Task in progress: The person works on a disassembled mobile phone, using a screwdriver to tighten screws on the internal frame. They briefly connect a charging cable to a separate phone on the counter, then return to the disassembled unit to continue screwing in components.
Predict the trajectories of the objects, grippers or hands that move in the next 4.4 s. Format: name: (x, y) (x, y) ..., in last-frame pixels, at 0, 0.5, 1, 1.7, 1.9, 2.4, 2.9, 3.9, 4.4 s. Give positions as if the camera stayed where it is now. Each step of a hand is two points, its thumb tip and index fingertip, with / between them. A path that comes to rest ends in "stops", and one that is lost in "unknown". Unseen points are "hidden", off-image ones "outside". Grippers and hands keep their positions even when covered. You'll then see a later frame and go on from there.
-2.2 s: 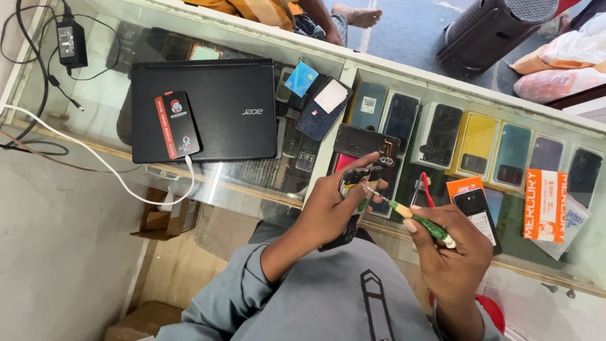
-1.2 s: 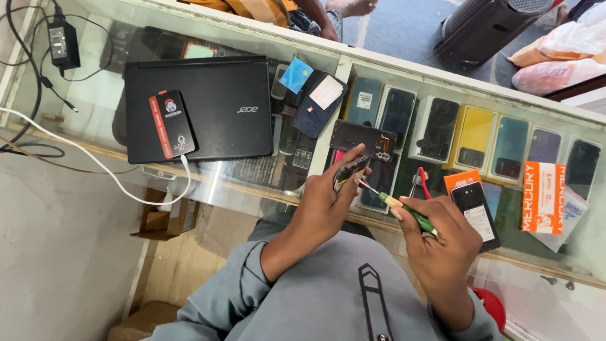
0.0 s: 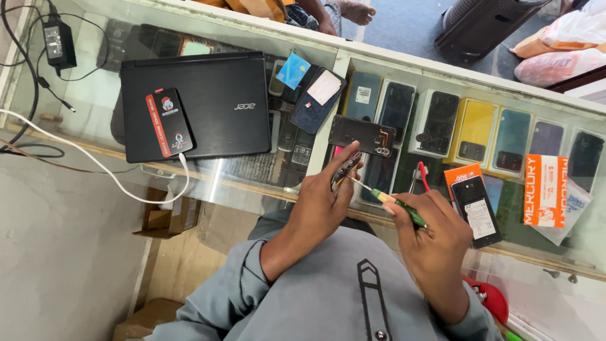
disassembled phone with exposed battery: (344, 172) (340, 173) (336, 175) (336, 176) (336, 177) (335, 175) (332, 174) (316, 203) (336, 209)
green-handled screwdriver: (393, 203) (385, 193) (382, 191) (377, 192) (375, 191) (374, 193) (372, 183) (360, 135) (387, 161)
left hand: (351, 179)/(354, 140) (345, 180)/(349, 149) (342, 179)/(345, 157) (342, 179)/(342, 160) (341, 179)/(341, 160) (340, 178)/(339, 160) (337, 173)/(339, 160) (301, 136)/(355, 150) (342, 144)/(379, 181)
right hand: (386, 204)/(400, 195) (382, 192)/(391, 190) (372, 184)/(379, 186) (368, 188)/(373, 186) (366, 190)/(372, 186) (364, 190)/(367, 184) (372, 180)/(368, 173) (358, 133)/(360, 130) (368, 160)/(372, 161)

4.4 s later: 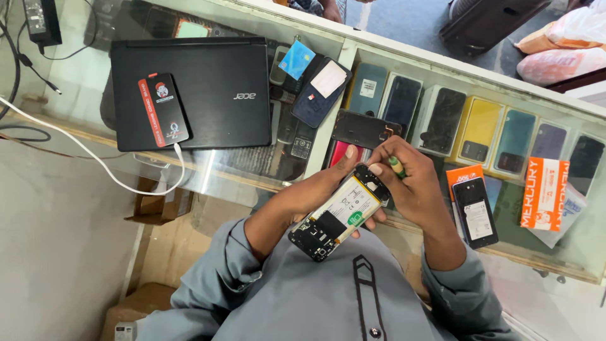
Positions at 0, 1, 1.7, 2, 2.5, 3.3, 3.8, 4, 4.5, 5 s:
disassembled phone with exposed battery: (339, 212) (348, 214) (348, 213) (347, 214) (349, 213) (358, 162) (360, 164) (360, 166) (359, 167) (353, 169)
green-handled screwdriver: (395, 165) (402, 167) (400, 165) (399, 166) (411, 170) (408, 199) (409, 200) (408, 200) (405, 197) (398, 187)
left hand: (348, 146)/(384, 184) (364, 147)/(396, 184) (362, 145)/(395, 188) (362, 147)/(397, 184) (380, 168)/(393, 185) (376, 159)/(385, 152) (375, 163)/(380, 146) (374, 166)/(378, 149) (374, 166)/(378, 151) (363, 166)/(365, 158)
right hand: (375, 163)/(378, 164) (381, 169)/(382, 162) (379, 168)/(379, 168) (378, 169)/(380, 168) (414, 156)/(394, 154) (404, 201)/(416, 188) (405, 200)/(415, 187) (405, 200)/(414, 186) (399, 198)/(411, 189) (393, 182)/(402, 184)

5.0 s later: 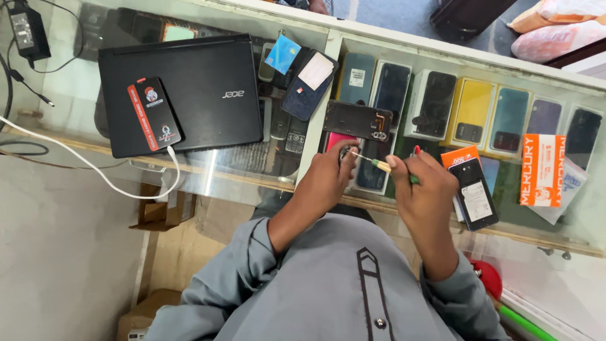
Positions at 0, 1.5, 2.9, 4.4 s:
disassembled phone with exposed battery: (345, 155) (337, 160) (338, 159) (343, 180)
green-handled screwdriver: (389, 169) (376, 169) (380, 173) (393, 165)
left hand: (354, 152)/(356, 144) (347, 155)/(346, 163) (349, 157)/(350, 154) (350, 137)/(353, 140)
right hand: (384, 164)/(394, 166) (370, 166)/(376, 165) (371, 168)/(379, 164) (386, 161)/(392, 156)

